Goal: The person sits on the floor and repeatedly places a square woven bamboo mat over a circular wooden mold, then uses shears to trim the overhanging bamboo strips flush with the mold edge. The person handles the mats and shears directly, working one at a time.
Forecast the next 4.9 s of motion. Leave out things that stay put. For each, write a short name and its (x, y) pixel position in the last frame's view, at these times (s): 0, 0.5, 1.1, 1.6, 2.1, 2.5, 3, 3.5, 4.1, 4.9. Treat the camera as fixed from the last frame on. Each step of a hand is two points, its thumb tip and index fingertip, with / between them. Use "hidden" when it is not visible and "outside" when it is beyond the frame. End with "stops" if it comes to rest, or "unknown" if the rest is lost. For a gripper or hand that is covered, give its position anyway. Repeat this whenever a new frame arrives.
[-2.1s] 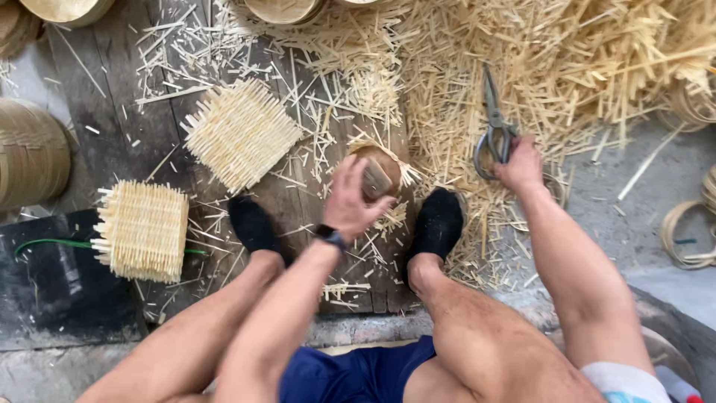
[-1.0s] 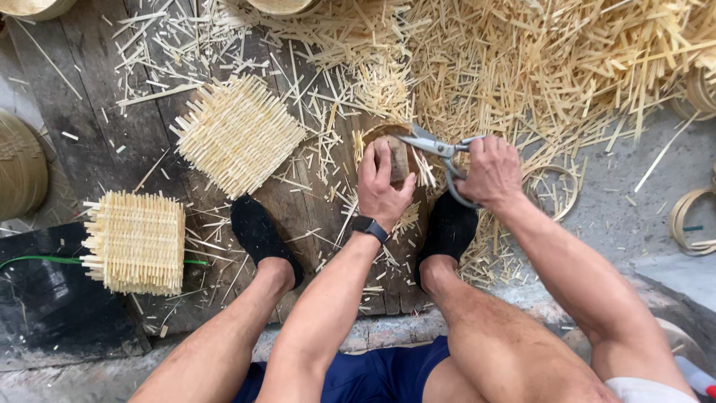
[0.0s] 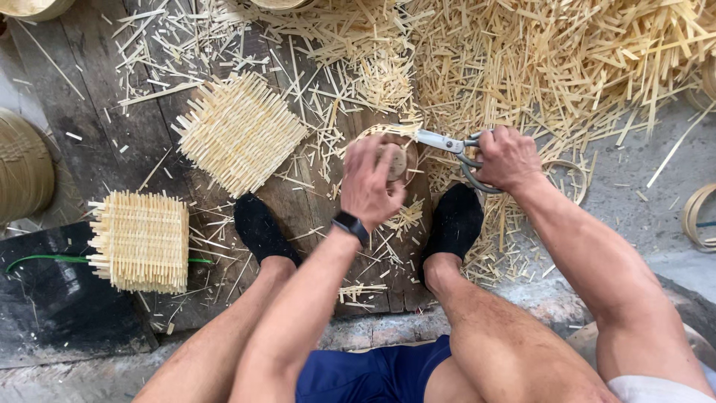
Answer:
large metal shears: (455, 146) (455, 144) (442, 140) (446, 142) (450, 144) (447, 145) (456, 139) (499, 106) stops
round wooden mold with block handle: (393, 161) (394, 163) (393, 161) (391, 159) (384, 161) (385, 160) (389, 158) (398, 187) (397, 185) (388, 177)
small round woven bamboo tray: (389, 152) (390, 155) (391, 155) (388, 157) (384, 159) (382, 159) (388, 158) (403, 163) (396, 192) (388, 179)
left hand: (392, 180)/(391, 146) (405, 181)/(393, 144) (405, 176)/(374, 137) (391, 178)/(381, 138) (402, 185)/(392, 148) (397, 182)/(405, 152) (391, 189)/(407, 163) (395, 156)/(398, 143) (363, 174)/(371, 173) (376, 197)/(377, 192)
right hand: (478, 150)/(490, 144) (475, 150)/(490, 144) (465, 159)/(483, 138) (468, 150)/(484, 139) (478, 150)/(486, 140) (470, 155)/(484, 144) (472, 154)/(490, 151) (426, 167)/(424, 156) (431, 177)/(428, 178) (416, 184)/(418, 189)

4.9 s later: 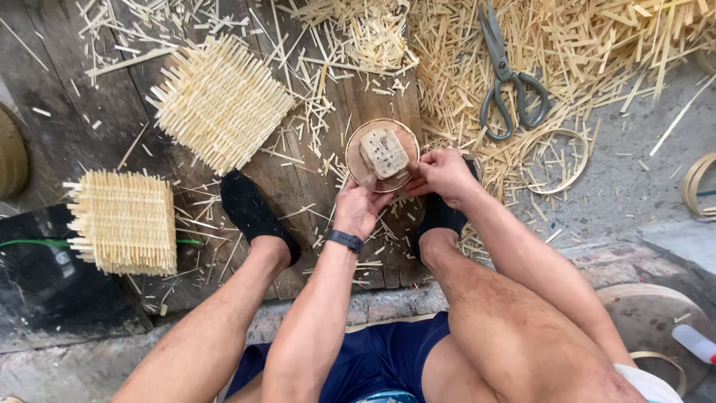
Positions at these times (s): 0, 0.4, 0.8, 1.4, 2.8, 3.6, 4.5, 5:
round wooden mold with block handle: (383, 154) (380, 154) (403, 151) (437, 140) hidden hidden hidden hidden
small round woven bamboo tray: (383, 157) (376, 156) (386, 137) outside hidden hidden outside outside
woven bamboo mat: (222, 104) (222, 104) (222, 104) (222, 104) (370, 122) (374, 140) (356, 154) (356, 154)
left hand: (370, 177)/(371, 171) (360, 174)/(364, 170) (377, 134)/(378, 122) outside (345, 174)/(357, 160) (340, 145)/(335, 138) (515, 161)/(519, 128) (360, 76)/(381, 162)
right hand: (412, 161)/(414, 168) (410, 160)/(409, 165) (388, 162)/(402, 149) (452, 145)/(434, 135) (433, 128)/(413, 127) (425, 134)/(439, 123) (539, 147)/(537, 129) (412, 150)/(394, 146)

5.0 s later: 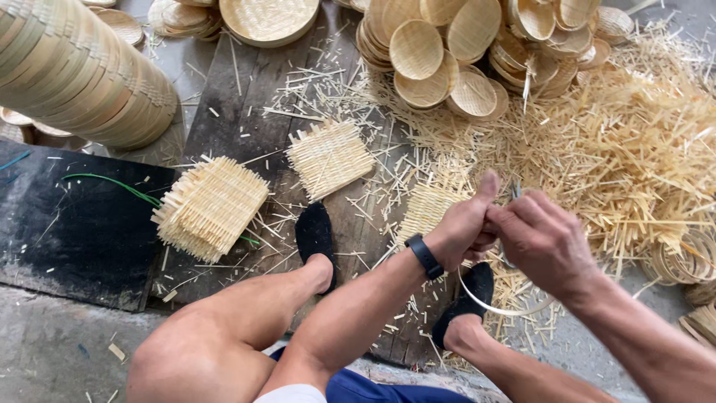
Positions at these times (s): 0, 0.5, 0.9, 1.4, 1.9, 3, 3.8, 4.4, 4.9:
woven bamboo mat: (432, 213) (432, 213) (432, 213) (432, 213) (432, 213) (432, 213) (432, 213) (450, 226) (453, 222)
thin bamboo hoop: (509, 274) (481, 165) (468, 222) (459, 229) (453, 225) (432, 224) (440, 224) (447, 233) (450, 229)
left hand: (488, 173)/(476, 223) (426, 145)/(447, 155) (452, 174)/(437, 192) (455, 184)/(443, 197) (435, 180)/(432, 199) (404, 215)/(404, 210) (417, 208)/(411, 208) (453, 207)/(456, 204) (457, 200)/(455, 201)
right hand: (500, 222)/(492, 215) (524, 172)/(508, 176) (504, 187)/(500, 213) (500, 197)/(491, 217) (490, 199)/(483, 218) (461, 228)/(464, 225) (467, 229)/(473, 229) (432, 254)/(427, 267) (431, 255)/(429, 262)

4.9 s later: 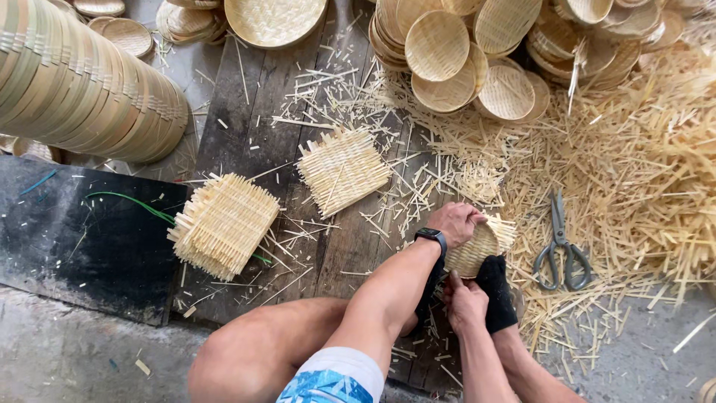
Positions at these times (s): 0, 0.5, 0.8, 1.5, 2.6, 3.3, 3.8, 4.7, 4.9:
large metal shears: (559, 238) (559, 238) (559, 238) (559, 238) (559, 238) (559, 238) (552, 256) (575, 281) (549, 271)
round wooden mold with block handle: hidden hidden hidden hidden hidden hidden (445, 256) (468, 253) (473, 258)
woven bamboo mat: (475, 245) (476, 248) (472, 249) (454, 254) (450, 257) (480, 251) (464, 255) (512, 240) (518, 246)
thin bamboo hoop: (473, 246) (475, 250) (474, 253) (463, 257) (461, 261) (481, 247) (446, 255) (469, 251) (475, 257)
left hand: (481, 216)/(480, 218) (486, 217)/(484, 217) (488, 219)/(481, 224) (447, 231)/(444, 228) (442, 232)/(441, 238) (490, 229)/(489, 212) (443, 288)/(448, 270) (478, 278)/(465, 233) (470, 278)/(477, 238)
right hand: (453, 273)/(450, 279) (504, 239)/(509, 242) (501, 237)/(505, 247) (461, 223)/(467, 226) (448, 222)/(462, 224) (572, 278)/(580, 263) (538, 295)/(562, 289) (525, 308)/(546, 297) (523, 303)/(540, 302)

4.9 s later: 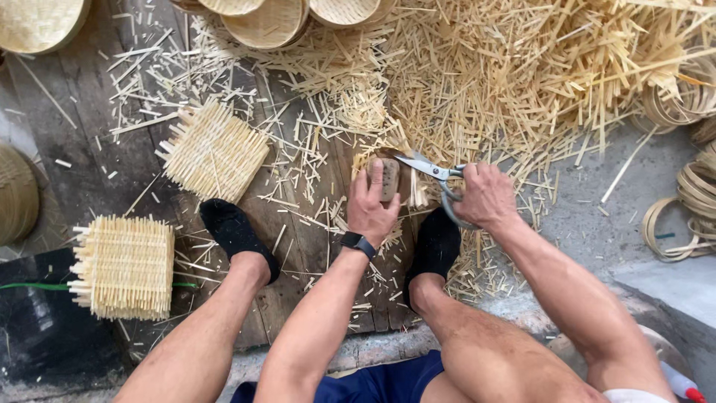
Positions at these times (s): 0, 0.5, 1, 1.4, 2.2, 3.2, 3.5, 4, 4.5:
large metal shears: (441, 174) (452, 174) (446, 173) (447, 170) (449, 176) (436, 169) (446, 168) (486, 148) (480, 151)
round wooden mold with block handle: (386, 178) (391, 180) (382, 181) (388, 182) (389, 183) (388, 182) (386, 182) (388, 184) (393, 206)
woven bamboo mat: (387, 171) (388, 178) (377, 174) (384, 174) (387, 176) (387, 177) (385, 177) (393, 183) (399, 186)
left hand: (394, 196)/(378, 158) (378, 198)/(399, 167) (402, 192)/(364, 167) (396, 199)/(383, 163) (404, 203)/(385, 167) (402, 195)/(388, 170) (401, 203)/(394, 174) (394, 184)/(379, 151) (391, 185)/(393, 171)
right hand: (457, 193)/(474, 184) (470, 180)/(483, 178) (460, 187)/(479, 176) (461, 183)/(480, 175) (464, 188)/(478, 178) (455, 187)/(471, 170) (457, 186)/(477, 170) (482, 180)/(512, 166) (411, 194)/(413, 180)

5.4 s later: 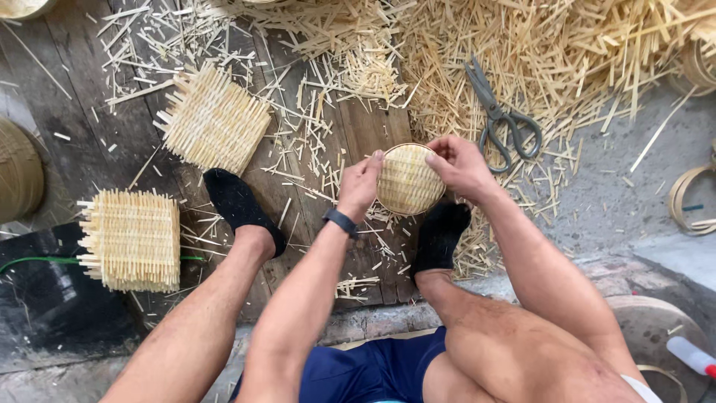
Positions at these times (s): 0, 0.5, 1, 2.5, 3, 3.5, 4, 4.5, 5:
round wooden mold with block handle: hidden hidden hidden hidden hidden (403, 150) (425, 167) (458, 165) (423, 165)
woven bamboo mat: (409, 179) (399, 176) (410, 186) (407, 175) (406, 169) (383, 159) (377, 148) (366, 166) hidden
thin bamboo hoop: (409, 179) (399, 176) (410, 183) (407, 175) (406, 169) (383, 159) (377, 148) (366, 166) hidden
left hand: (378, 150)/(384, 158) (382, 134)/(384, 158) (388, 142)/(395, 159) (405, 160)/(394, 139) (402, 162)/(400, 136) (372, 131)/(374, 114) (350, 122)/(359, 124) (339, 139)/(343, 140) (361, 122)/(366, 125)
right hand: (429, 157)/(429, 152) (411, 130)/(416, 144) (426, 142)/(424, 165) (412, 168)/(418, 148) (415, 168)/(429, 153) (402, 177)/(426, 161) (427, 163)/(416, 165) (479, 167)/(460, 163) (436, 170)/(427, 152)

